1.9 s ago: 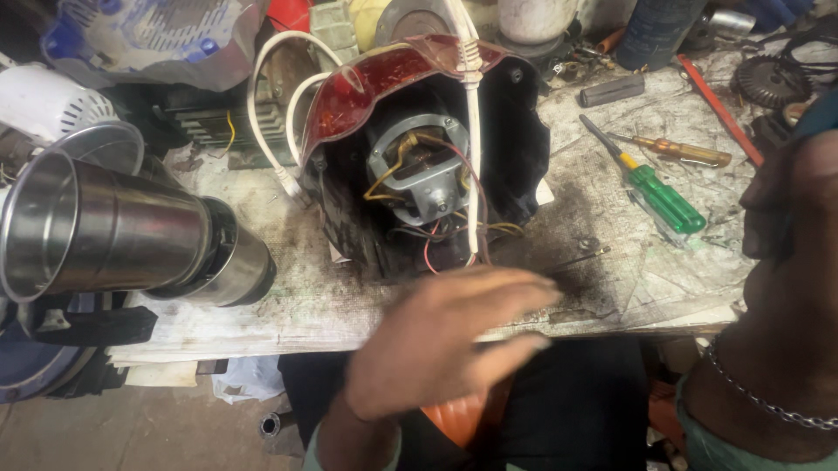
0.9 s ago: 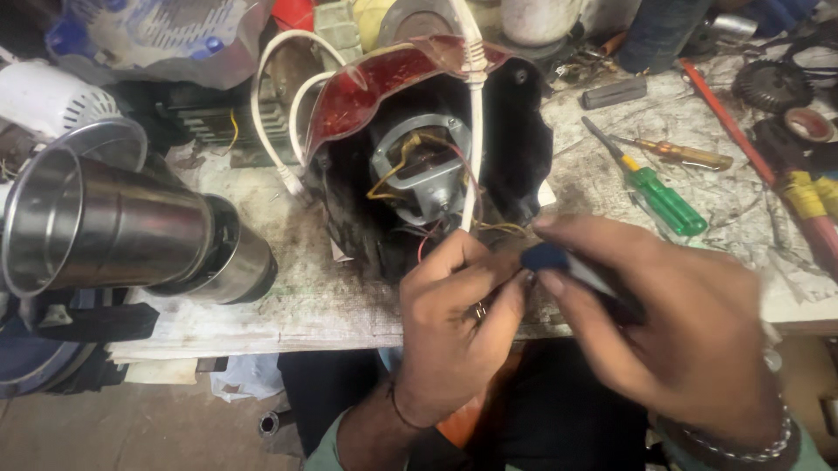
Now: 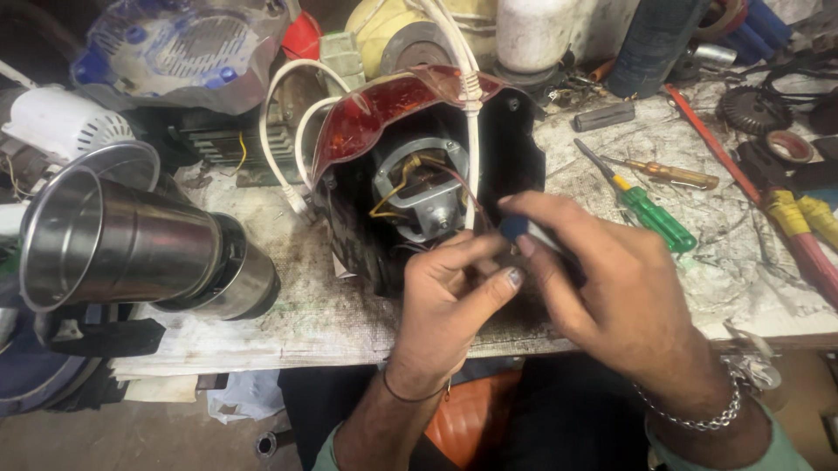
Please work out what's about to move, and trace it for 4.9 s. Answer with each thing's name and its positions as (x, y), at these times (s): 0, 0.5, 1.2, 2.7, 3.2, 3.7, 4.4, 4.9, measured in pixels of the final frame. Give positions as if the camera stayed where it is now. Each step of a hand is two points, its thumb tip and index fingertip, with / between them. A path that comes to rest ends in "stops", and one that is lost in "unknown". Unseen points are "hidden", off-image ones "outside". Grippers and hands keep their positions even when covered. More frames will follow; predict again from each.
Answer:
blue-handled cutter: (537, 241) (538, 235) (536, 239) (535, 247) (543, 240) (546, 241) (544, 247) (550, 220)
left hand: (515, 276)/(518, 239) (519, 272)/(527, 235) (515, 264)/(525, 242) (524, 266)/(532, 237) (524, 261)/(533, 234) (523, 258)/(532, 233) (524, 265)/(533, 238) (522, 244)/(532, 208)
right hand: (527, 252)/(513, 205) (532, 241)/(519, 197) (534, 247)/(516, 205) (540, 253)/(518, 211) (541, 248)/(521, 209) (538, 245)/(519, 207) (543, 258)/(527, 213) (542, 233)/(522, 183)

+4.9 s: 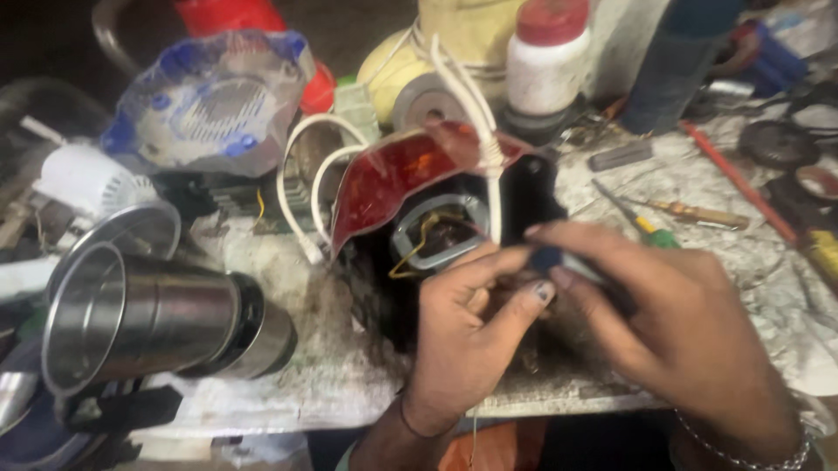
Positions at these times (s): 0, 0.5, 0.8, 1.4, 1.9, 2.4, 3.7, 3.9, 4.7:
blue-handled cutter: (574, 270) (572, 258) (560, 261) (559, 256) (552, 266) (634, 215) (630, 299) (642, 290) (615, 300)
thin motor lead wires: hidden hidden hidden (501, 241) (495, 247) (496, 249) (499, 266) stops
left hand: (545, 294)/(554, 257) (547, 286)/(554, 249) (544, 292)/(552, 255) (538, 283)/(540, 252) (535, 288)/(537, 253) (556, 297)/(544, 246) (570, 305)/(568, 297) stops
right hand: (566, 282)/(542, 231) (566, 261)/(543, 223) (560, 263)/(534, 235) (543, 260)/(519, 230) (544, 269)/(515, 240) (612, 219)/(616, 152) (617, 288)/(635, 257) (620, 288)/(645, 258) (605, 298)/(638, 265)

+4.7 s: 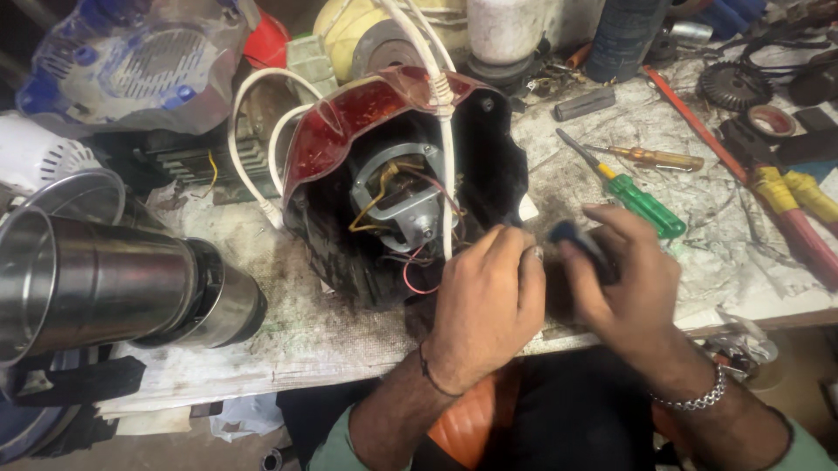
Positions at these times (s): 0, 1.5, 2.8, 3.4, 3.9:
right hand: (572, 247)/(602, 211) (576, 243)/(597, 210) (576, 238)/(596, 223) (574, 243)/(593, 230) (574, 243)/(583, 231)

